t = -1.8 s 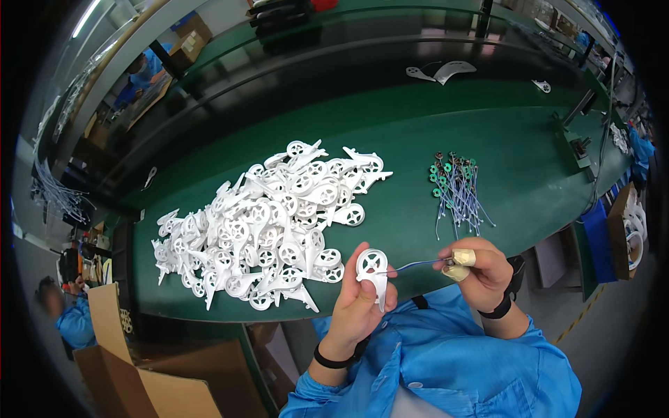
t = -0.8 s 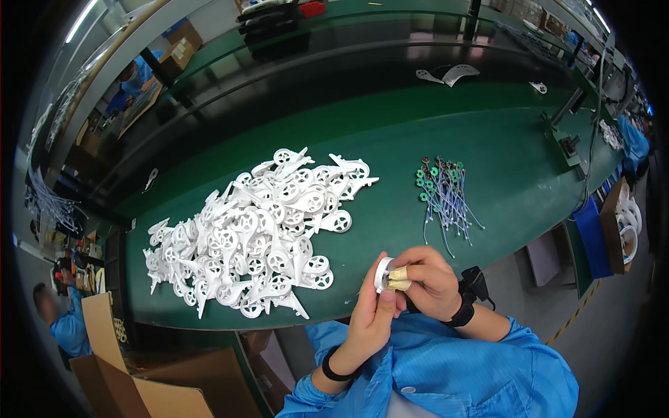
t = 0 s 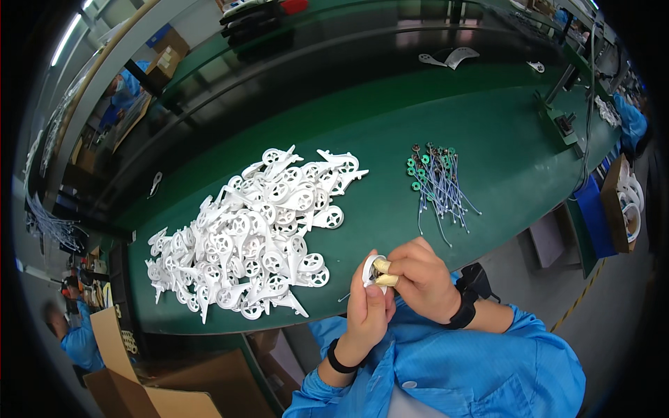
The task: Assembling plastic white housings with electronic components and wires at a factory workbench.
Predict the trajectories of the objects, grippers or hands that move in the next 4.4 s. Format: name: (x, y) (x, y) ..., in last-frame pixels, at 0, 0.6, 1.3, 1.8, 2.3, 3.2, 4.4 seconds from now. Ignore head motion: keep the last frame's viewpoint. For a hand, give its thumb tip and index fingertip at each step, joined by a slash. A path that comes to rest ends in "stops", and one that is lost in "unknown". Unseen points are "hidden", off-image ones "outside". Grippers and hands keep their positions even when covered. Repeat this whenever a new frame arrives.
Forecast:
white plastic housing: (373, 272) (370, 277) (370, 277) (373, 283) (374, 277) (370, 278) (368, 104)
small circuit board with blue wire: (376, 273) (374, 275) (374, 277) (377, 283) (378, 278) (369, 273) (373, 106)
left hand: (369, 287)/(374, 253) (372, 293)/(368, 258) (370, 298)/(359, 257) (369, 299)/(364, 261) (377, 293)/(366, 260) (350, 282)/(378, 276) (226, 299)/(208, 299)
right hand: (394, 274)/(387, 265) (387, 281)/(386, 276) (390, 284)/(380, 272) (392, 283)/(386, 276) (390, 277)/(389, 276) (387, 280)/(380, 266) (410, 123)/(416, 112)

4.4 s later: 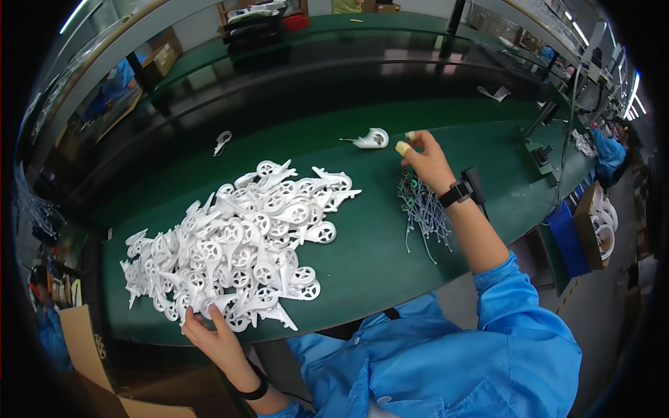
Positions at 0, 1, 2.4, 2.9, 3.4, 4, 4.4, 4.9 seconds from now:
white plastic housing: (197, 318) (286, 303) (363, 284) (363, 282) (358, 280) (357, 281) (355, 290) (346, 290)
small circuit board with blue wire: hidden (459, 183) (371, 285) (369, 282) (365, 281) (362, 280) (360, 285) (352, 286)
left hand: (211, 309)/(190, 308) (301, 295)/(293, 285) (370, 290)/(368, 262) (372, 289)/(370, 260) (368, 284)/(368, 263) (366, 283)/(369, 269) (344, 285)/(378, 279) (339, 288)/(368, 269)
right hand: (402, 149)/(407, 139) (469, 182)/(474, 178) (390, 284)/(388, 268) (390, 281)/(389, 266) (389, 280)/(388, 267) (382, 281)/(379, 273) (385, 286)/(378, 270) (378, 289)/(379, 273)

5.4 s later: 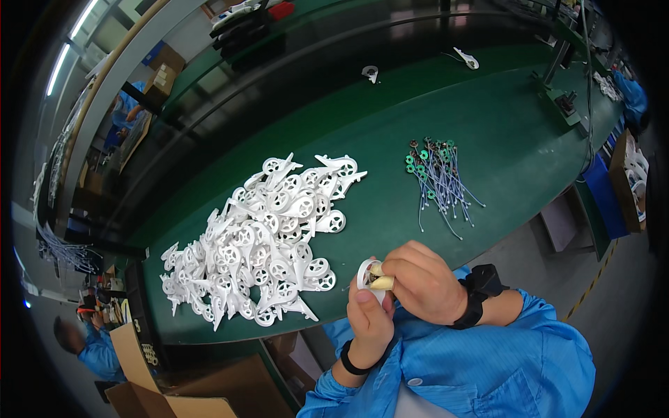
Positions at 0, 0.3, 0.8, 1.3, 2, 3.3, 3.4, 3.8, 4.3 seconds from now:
white plastic housing: (368, 278) (370, 277) (366, 274) (369, 279) (366, 274) (345, 101) stops
small circuit board with blue wire: (371, 275) (373, 274) (368, 269) (370, 273) hidden (351, 100) (351, 100) (351, 100) hidden
small circuit board with blue wire: hidden hidden hidden hidden hidden hidden hidden (415, 159) (499, 166)
left hand: (357, 291)/(374, 262) (366, 288)/(373, 263) (343, 275)/(383, 269) (343, 282)/(386, 275) (362, 284)/(377, 262) (302, 298)/(280, 284) (303, 293)/(281, 279) (293, 288)/(276, 276) (267, 299)/(285, 282)
right hand: (394, 282)/(386, 269) (394, 278)/(385, 268) (392, 274)/(381, 262) (396, 279)/(387, 263) (390, 277)/(380, 274) (422, 171)/(424, 161) (418, 176)/(419, 164) (420, 166)/(421, 162) (509, 161)/(496, 156)

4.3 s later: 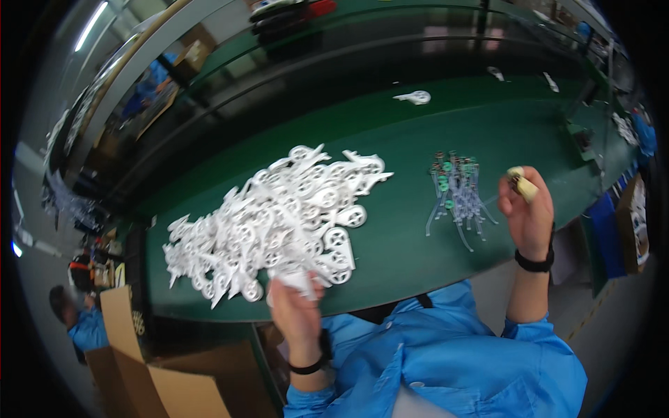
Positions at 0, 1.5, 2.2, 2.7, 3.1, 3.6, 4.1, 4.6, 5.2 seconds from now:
white plastic housing: (294, 279) (380, 267) (380, 267) (382, 269) (384, 266) (382, 269) (379, 268) (373, 274) (383, 269)
small circuit board with blue wire: (515, 183) (389, 272) (388, 274) (391, 267) (393, 265) (388, 269) (382, 267) (377, 267) (383, 265)
left hand: (274, 283)/(294, 269) (378, 283)/(375, 253) (379, 285)/(375, 252) (377, 286)/(376, 253) (380, 281)/(379, 250) (387, 283)/(379, 257) (383, 280)/(381, 259) (351, 273)/(389, 271) (371, 273)/(392, 267)
right hand: (525, 180)/(514, 173) (400, 276)/(393, 260) (390, 285)/(388, 267) (394, 280)/(392, 262) (398, 272)/(399, 258) (401, 274)/(398, 262) (398, 274)/(392, 266) (395, 278)/(390, 261) (403, 271)/(394, 263)

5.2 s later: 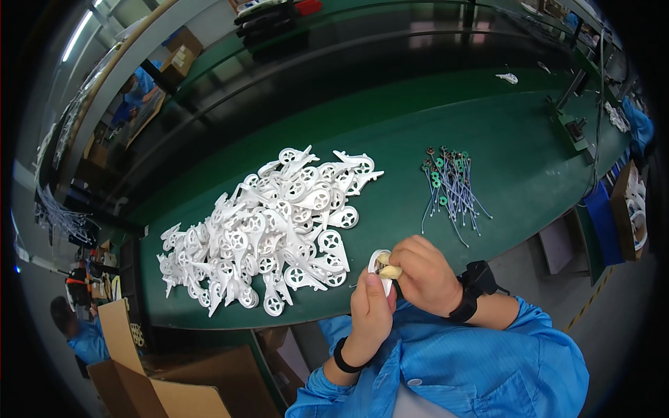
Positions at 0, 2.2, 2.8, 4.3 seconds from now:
white plastic housing: (380, 269) (385, 107) stops
white plastic housing: hidden (304, 260) (292, 273) (355, 273)
small circuit board with blue wire: (380, 265) (389, 109) stops
small circuit board with blue wire: hidden (436, 180) (455, 178) (433, 267)
left hand: (368, 274)/(390, 267) (315, 265)/(291, 251) (311, 272)/(276, 257) (367, 286)/(340, 253)
right hand: (400, 271)/(391, 263) (442, 190)/(436, 176) (452, 189)/(455, 180) (437, 275)/(430, 258)

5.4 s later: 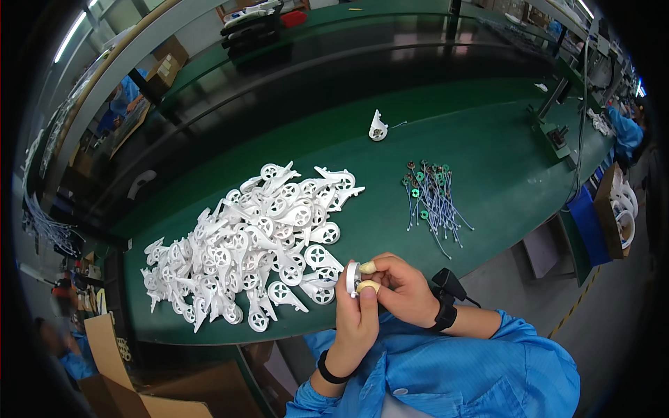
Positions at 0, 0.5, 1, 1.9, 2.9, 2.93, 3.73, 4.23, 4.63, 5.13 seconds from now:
white plastic housing: (352, 279) (340, 300) (349, 285) (349, 282) (352, 282) (354, 282) (353, 287) (354, 287) (361, 287) (352, 290)
small circuit board with blue wire: (359, 278) (340, 298) (352, 285) (358, 286) (360, 283) (362, 283) (358, 284) (357, 285) stops
left hand: (366, 290)/(349, 263) (336, 301)/(351, 286) (322, 289)/(357, 270) (346, 297)/(343, 264) (352, 296)/(349, 263) (353, 296)/(349, 264) (348, 299)/(345, 265) (352, 298)/(352, 269) (367, 296)/(369, 284) (326, 292)/(369, 284)
right hand: (369, 286)/(364, 268) (378, 145)/(380, 136) (370, 305)/(371, 287) (364, 294)/(356, 280) (365, 292)/(361, 283) (365, 292)/(362, 283) (370, 291)/(363, 276) (374, 286)/(368, 277) (379, 293)/(370, 282) (372, 294)/(362, 276)

